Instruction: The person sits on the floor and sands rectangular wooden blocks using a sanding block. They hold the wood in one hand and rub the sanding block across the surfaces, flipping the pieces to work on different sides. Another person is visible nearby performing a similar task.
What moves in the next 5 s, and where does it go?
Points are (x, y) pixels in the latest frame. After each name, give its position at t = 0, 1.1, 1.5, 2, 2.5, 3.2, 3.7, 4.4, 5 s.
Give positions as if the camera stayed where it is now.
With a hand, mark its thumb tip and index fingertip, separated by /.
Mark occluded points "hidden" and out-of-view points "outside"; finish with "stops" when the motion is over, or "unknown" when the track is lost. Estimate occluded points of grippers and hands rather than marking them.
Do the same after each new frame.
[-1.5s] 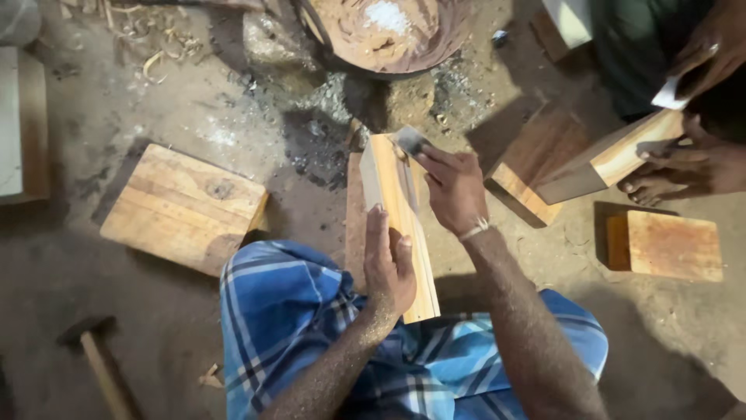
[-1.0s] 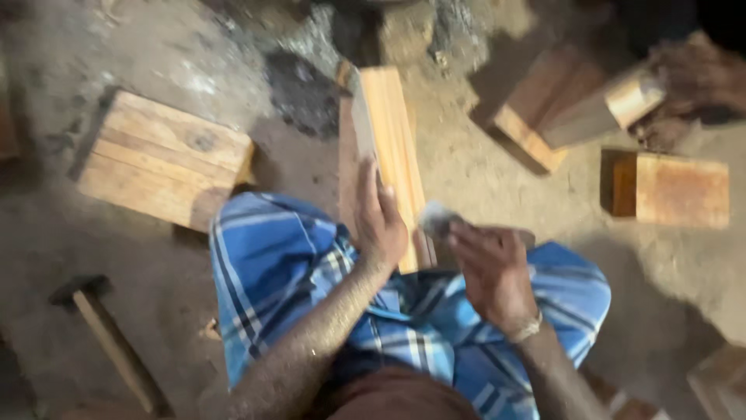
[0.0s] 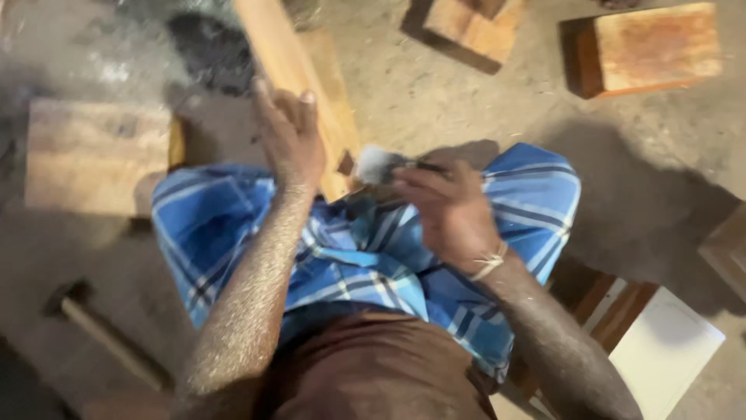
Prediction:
metal putty scraper with dark grip: (380, 166) outside (307, 80) (385, 170) (411, 153) outside outside outside (395, 152)
wooden box with orange streaks: (298, 87) (291, 107) (288, 109) (298, 114) (305, 112) (208, 8) (282, 93) (281, 85) (247, 94)
left hand: (319, 94)/(262, 70) (276, 153)/(266, 111) (278, 164)/(264, 115) (281, 178)/(268, 117) (309, 99)/(241, 67) (277, 96)/(163, 84) (348, 170)/(242, 110) (257, 87)/(246, 48) (225, 103)/(208, 63)
right hand: (427, 208)/(396, 187) (311, 22)/outside (342, 111)/(322, 89) (404, 200)/(390, 183) (434, 187)/(423, 164) outside outside (296, 12)/outside (424, 192)/(412, 155)

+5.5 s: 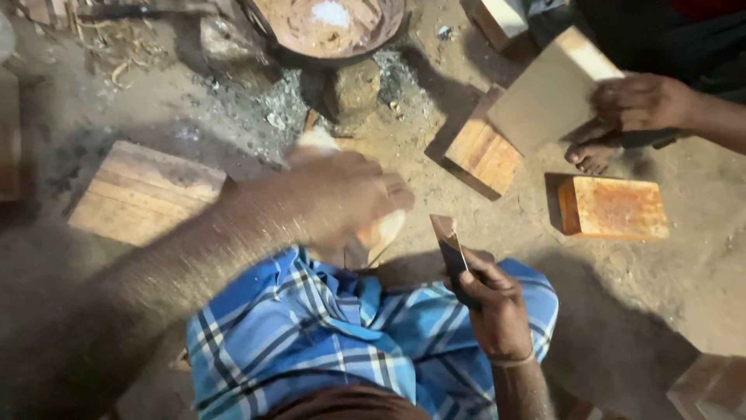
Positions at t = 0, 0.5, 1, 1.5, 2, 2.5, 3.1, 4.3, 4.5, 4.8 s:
metal putty scraper with dark grip: (451, 251) (407, 180) (356, 138) (443, 251) (408, 247) (436, 110) (346, 44) (380, 229) (392, 255) (377, 235)
wooden box with orange streaks: (356, 198) (354, 204) (351, 205) (354, 198) (354, 204) (320, 151) (340, 193) stops
left hand: (354, 233)/(398, 202) (354, 269)/(345, 219) (348, 270)/(340, 218) (371, 275)/(339, 217) (370, 272)/(336, 217) (346, 221)/(277, 170) (360, 173)/(312, 142) (321, 162)/(305, 142) (322, 159)/(308, 137) (323, 157)/(307, 134)
right hand: (463, 277)/(456, 253) (417, 212)/(414, 180) (413, 178)/(375, 154) (453, 302)/(454, 265) (468, 281)/(418, 257) (466, 147)/(456, 118) (345, 42)/(347, 45) (407, 264)/(388, 244) (404, 279)/(397, 262) (415, 283)/(391, 256)

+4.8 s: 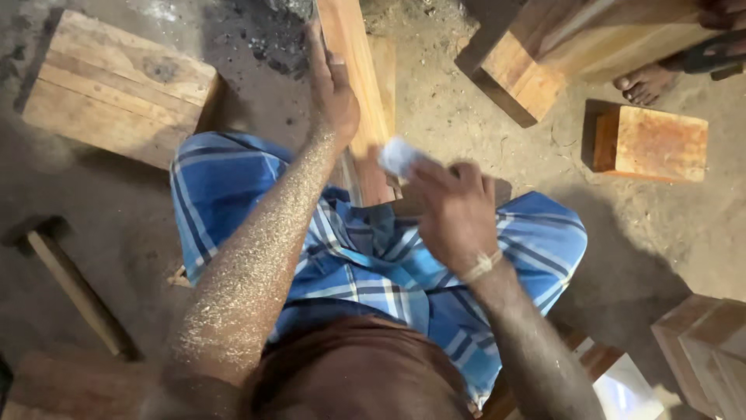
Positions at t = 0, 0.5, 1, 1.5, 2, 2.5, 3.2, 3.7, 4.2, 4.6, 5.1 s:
metal putty scraper with dark grip: (402, 160) (430, 190) (393, 133) (418, 216) (495, 198) (406, 178) (396, 227) (441, 136) outside (408, 154) (400, 146)
wooden box with orange streaks: (356, 99) (358, 101) (354, 96) (358, 98) (358, 94) (368, 95) (373, 73) (361, 91) (362, 97) (361, 95) (360, 87)
left hand: (337, 55)/(317, 22) (333, 52)/(312, 20) (332, 50)/(310, 27) (373, 66)/(312, 23) (375, 128)/(415, 94) (383, 72)/(369, 35) (387, 65)/(376, 28) (349, 124)/(379, 101) (327, 144)/(345, 93) (327, 146)/(344, 93) (320, 155)/(339, 91)
right hand: (442, 217)/(417, 185) (443, 226)/(433, 208) (410, 172)/(404, 146) (447, 255)/(425, 226) (497, 224)/(503, 190) (412, 216)/(411, 179) (393, 251)/(396, 214) (442, 160)/(444, 129) (399, 19)/outside (427, 174)/(415, 150) (422, 188)/(411, 169)

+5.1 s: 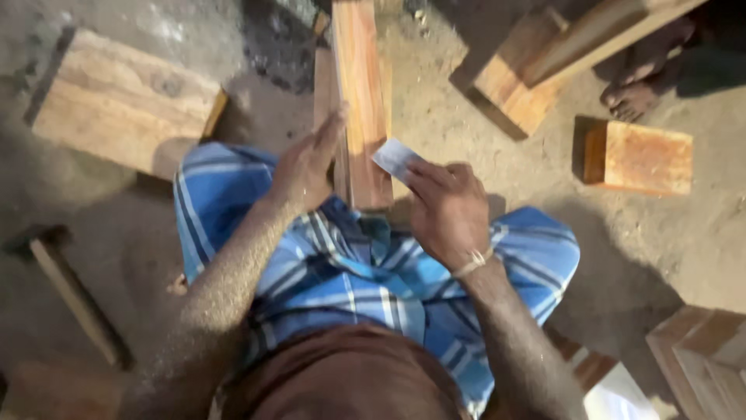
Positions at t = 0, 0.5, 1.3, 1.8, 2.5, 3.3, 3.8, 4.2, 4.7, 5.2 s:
metal putty scraper with dark grip: (399, 161) (424, 199) outside (461, 78) (454, 103) (439, 133) (494, 203) (475, 149) (459, 48) (374, 7)
wooden box with orange streaks: (360, 105) (356, 107) (356, 107) (355, 114) (396, 81) (387, 70) (393, 79) (386, 86) (375, 97) (374, 93)
left hand: (321, 170)/(341, 108) (304, 126)/(304, 114) (296, 106)/(291, 108) (385, 60)/(320, 1) (399, 167)/(350, 86) (387, 176)/(343, 86) (416, 84)/outside (368, 144)/(428, 104) (376, 188)/(364, 88) (378, 178)/(369, 89)
right hand: (420, 202)/(410, 183) (430, 233)/(433, 206) outside (488, 81)/(462, 71) (458, 142)/(463, 103) (485, 181)/(450, 150) (493, 236)/(502, 203) (491, 150)/(472, 139) (475, 42)/(456, 56) (418, 53)/(391, 12)

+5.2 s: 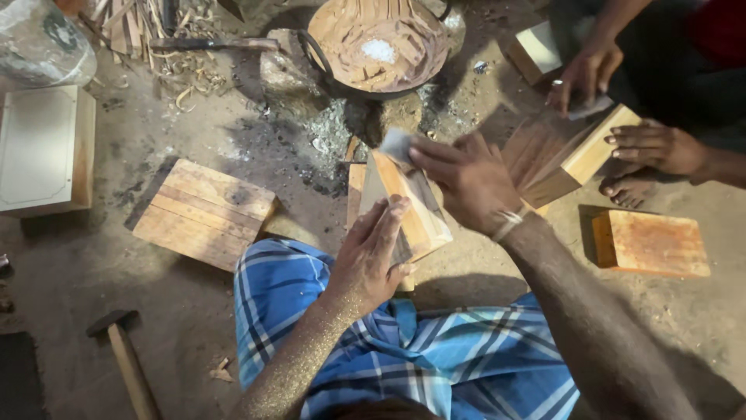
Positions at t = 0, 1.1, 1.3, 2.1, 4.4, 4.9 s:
metal putty scraper with dark grip: (400, 147) (463, 258) (486, 268) (508, 273) hidden (395, 69)
wooden box with orange streaks: (403, 208) (400, 205) (380, 186) (375, 221) hidden hidden
left hand: (407, 270)/(399, 203) (421, 267)/(395, 207) (378, 231)/(328, 184) (326, 236)/(319, 227) unknown
right hand: (434, 175)/(412, 150) (508, 301)/(475, 270) (521, 312)/(511, 285) (507, 266)/(488, 255) (473, 214)/(478, 225) (410, 84)/(407, 76)

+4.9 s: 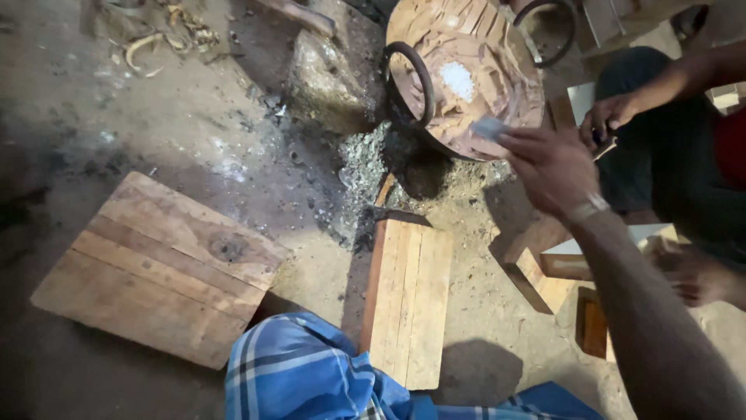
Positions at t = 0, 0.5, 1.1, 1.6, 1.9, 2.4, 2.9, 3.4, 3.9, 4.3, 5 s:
metal putty scraper with dark grip: (491, 131) (520, 141) (526, 382) (417, 382) (415, 380) (453, 331) (481, 292) (500, 275) (408, 391) (512, 272) (473, 316)
pale wooden box with orange knot: hidden outside (433, 306) (433, 302) (434, 298) (428, 298) (425, 306) (421, 308) (429, 298) (419, 306) (420, 301)
right hand: (509, 161)/(501, 144) (544, 160)/(535, 149) (555, 399)/(526, 372) outside/(426, 395) outside/(425, 393) (469, 358)/(464, 333) (497, 318)/(489, 299) (511, 295)/(508, 275) outside/(421, 395) (525, 295)/(519, 275) (467, 336)/(471, 326)

